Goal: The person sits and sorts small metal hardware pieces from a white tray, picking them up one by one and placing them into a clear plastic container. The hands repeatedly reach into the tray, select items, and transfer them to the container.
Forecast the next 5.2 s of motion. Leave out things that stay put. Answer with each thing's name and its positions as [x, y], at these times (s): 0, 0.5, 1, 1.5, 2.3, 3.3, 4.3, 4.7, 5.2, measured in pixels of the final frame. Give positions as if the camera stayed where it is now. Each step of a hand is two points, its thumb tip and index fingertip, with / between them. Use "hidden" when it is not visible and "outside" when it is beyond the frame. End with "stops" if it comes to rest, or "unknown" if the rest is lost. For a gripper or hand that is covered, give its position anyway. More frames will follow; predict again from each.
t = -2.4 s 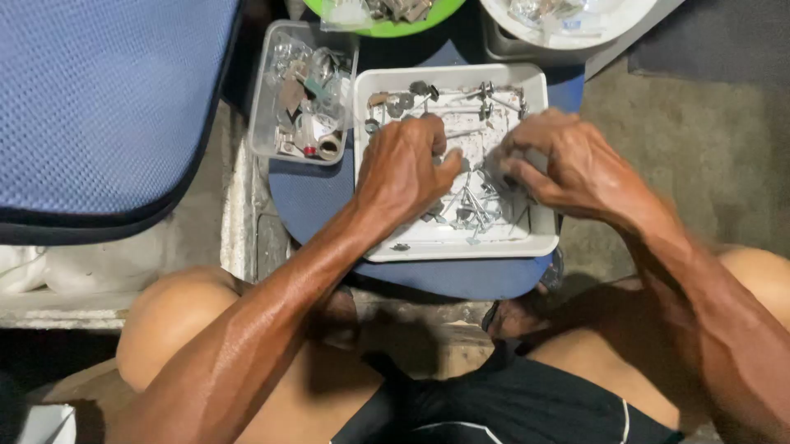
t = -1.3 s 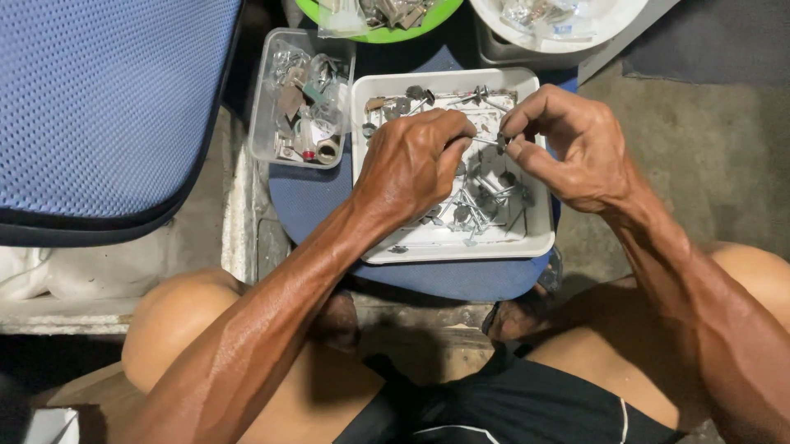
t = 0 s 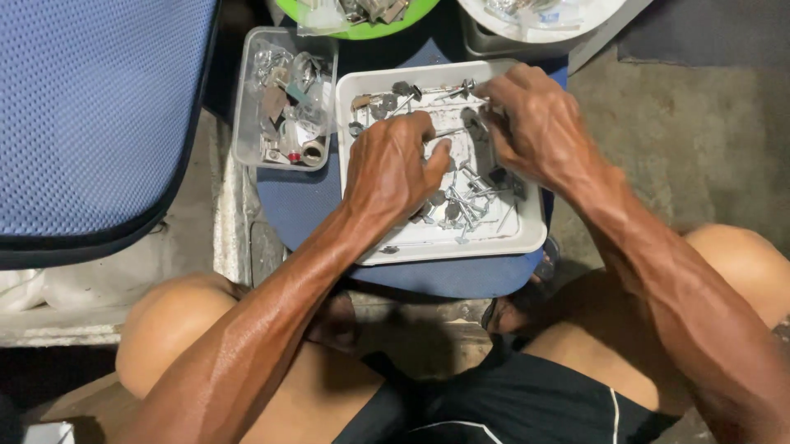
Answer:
silver roofing nail: [459, 105] [446, 105] [470, 128] [473, 138] hidden hidden hidden hidden hidden
silver roofing nail: hidden hidden hidden hidden hidden [499, 125] [486, 124] [493, 127] [476, 127]
left hand: [444, 140]/[424, 149] [411, 110]/[404, 126] [447, 126]/[448, 137] [472, 133]/[465, 139] [428, 129]/[428, 125] [408, 140]/[418, 152] [471, 134]/[466, 133] [467, 131]/[464, 138] [502, 132]/[492, 122]
right hand: [495, 115]/[485, 93] [473, 108]/[476, 89] [488, 129]/[493, 114] [486, 130]/[490, 127] [484, 167]/[484, 153] [500, 129]/[507, 122] [500, 125]/[496, 123] [506, 134]/[505, 123] [499, 124]/[497, 124]

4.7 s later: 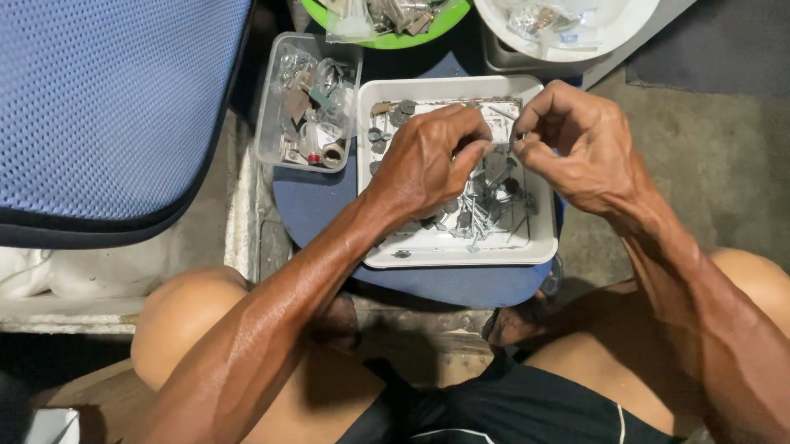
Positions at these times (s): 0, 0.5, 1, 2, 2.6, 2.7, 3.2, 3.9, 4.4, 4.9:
left hand: [484, 143]/[480, 149] [520, 145]/[511, 135] [408, 91]/[429, 90] [441, 209]/[436, 198] [386, 211]/[390, 218] [383, 213]/[385, 221] [407, 168]/[418, 170] [428, 155]/[454, 158] [464, 177]/[466, 162] [452, 179]/[453, 172]
right hand: [522, 147]/[521, 136] [516, 137]/[514, 137] [512, 196]/[511, 187] [497, 208]/[490, 188] [473, 227]/[449, 208] [477, 213]/[457, 197] [502, 148]/[501, 148] [477, 189]/[477, 185] [513, 167]/[505, 174] [519, 161]/[510, 148]

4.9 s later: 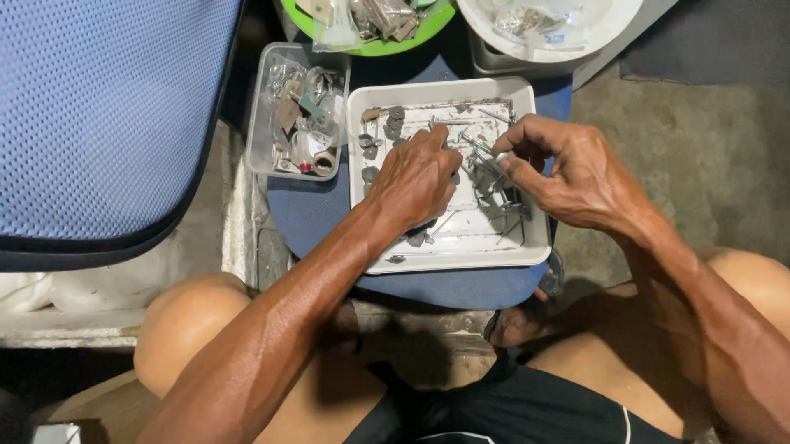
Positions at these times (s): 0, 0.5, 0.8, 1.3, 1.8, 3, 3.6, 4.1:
silver roofing nail: [485, 150] [478, 147] [474, 146] [478, 157] [459, 127] hidden hidden hidden
dark rubber washer: hidden [459, 138] [456, 137] [475, 152] hidden hidden hidden hidden
dark rubber washer: hidden hidden hidden hidden hidden [443, 150] [449, 152] [464, 158]
left hand: [445, 182]/[446, 175] [449, 144]/[456, 138] [443, 141]/[452, 133] [460, 157]/[470, 150] [427, 145]/[435, 151] [429, 154]/[433, 157] [442, 156]/[441, 156] [455, 154]/[454, 160]
right hand: [510, 162]/[501, 150] [502, 167]/[493, 150] [496, 165]/[486, 151] [489, 169]/[485, 149] [482, 144]/[474, 122] [477, 189]/[466, 179] [468, 188]/[457, 185] [479, 162]/[476, 153]

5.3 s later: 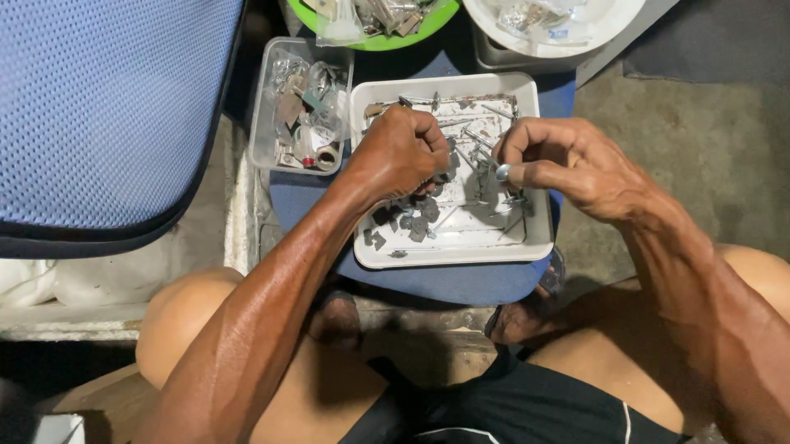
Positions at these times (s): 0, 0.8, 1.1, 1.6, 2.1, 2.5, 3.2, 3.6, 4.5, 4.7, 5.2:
silver roofing nail: [490, 160] [471, 162] [468, 163] [470, 163] hidden hidden hidden hidden hidden hidden hidden
dark rubber washer: [449, 146] [452, 144] [455, 145] [466, 161] hidden hidden hidden hidden hidden hidden hidden
silver roofing nail: hidden hidden hidden hidden hidden hidden hidden hidden hidden [430, 216] [477, 183]
left hand: [449, 163]/[444, 164] [442, 148]/[451, 142] [444, 153]/[449, 148] [455, 164]/[461, 164] [426, 179]/[432, 179] [425, 213]/[432, 224] [454, 155]/[453, 152] [449, 161]/[454, 153] [413, 204]/[414, 198] [401, 198]/[409, 200] [421, 201]/[420, 204]
right hand: [507, 176]/[504, 179] [487, 179]/[481, 170] [483, 179]/[476, 171] [481, 169]/[477, 144] [474, 161]/[469, 150] [484, 160]/[471, 142] [494, 143]/[502, 129] [475, 154]/[474, 140] [431, 234]/[436, 211] [438, 240]/[432, 229] [486, 193]/[485, 187]

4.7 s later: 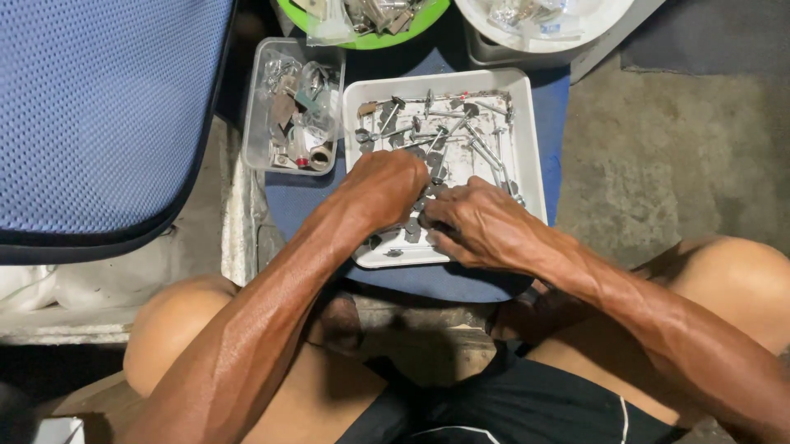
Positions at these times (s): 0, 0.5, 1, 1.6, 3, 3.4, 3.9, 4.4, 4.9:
silver roofing nail: [427, 212] [472, 179] [462, 167] [463, 169] hidden hidden hidden hidden hidden
silver roofing nail: hidden hidden hidden hidden [475, 163] [470, 159] [465, 161] [462, 150] hidden
dark rubber washer: hidden hidden hidden hidden [455, 172] [459, 161] [456, 159] [460, 146] hidden
left hand: [398, 195]/[406, 197] [418, 198]/[417, 201] [432, 164]/[439, 155] [442, 158]/[447, 152] [443, 173]/[452, 174] [450, 159]/[458, 153] [449, 161]/[459, 154] [448, 141]/[466, 131] [411, 251]/[403, 233]
right hand: [435, 237]/[429, 226] [481, 188]/[481, 182] [480, 180]/[471, 183] [476, 177]/[465, 175] [487, 174]/[489, 159] [489, 166]/[488, 160] [477, 171]/[474, 166] [464, 167]/[464, 131] [487, 173]/[493, 165]

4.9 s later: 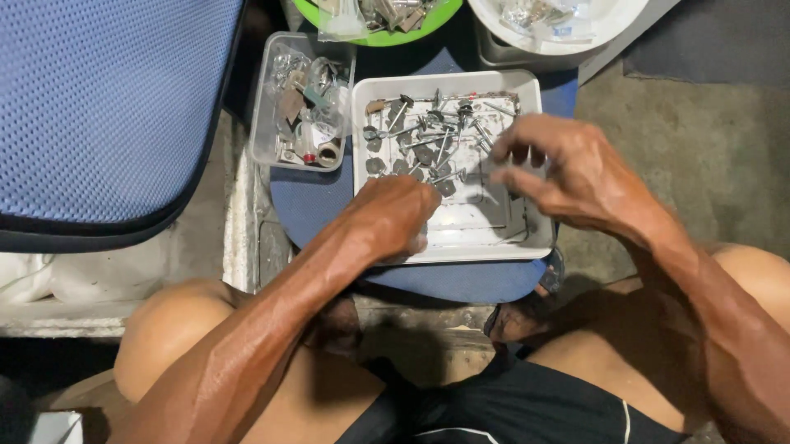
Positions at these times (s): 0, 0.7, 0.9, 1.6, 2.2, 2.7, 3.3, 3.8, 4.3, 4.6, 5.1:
silver roofing nail: hidden [487, 177] [474, 179] [469, 157] [476, 130] hidden hidden hidden hidden hidden hidden
dark rubber washer: hidden [451, 167] [460, 168] [465, 156] [479, 126] hidden hidden hidden hidden hidden hidden
silver roofing nail: hidden hidden hidden hidden hidden hidden [488, 142] [486, 156] [473, 164] [472, 162] [483, 135]
dark rubber washer: hidden hidden hidden hidden hidden hidden hidden hidden [457, 148] [454, 152] [478, 136]
left hand: [413, 249]/[407, 232] [439, 172]/[441, 165] [453, 174]/[450, 166] [456, 159]/[467, 157] [456, 157]/[458, 151] [436, 191]/[435, 196] [434, 196]/[429, 194] [424, 192]/[429, 189] [444, 153]/[447, 151] [443, 158]/[446, 155] [465, 152]/[479, 135]
right hand: [493, 172]/[499, 164] [497, 189]/[495, 189] [487, 191]/[489, 189] [479, 168]/[474, 168] [478, 133]/[488, 109] [472, 181]/[478, 172] [499, 156]/[492, 143] [495, 168]/[488, 154] [489, 181]/[484, 170] [488, 177]/[485, 165] [499, 137]/[497, 124]

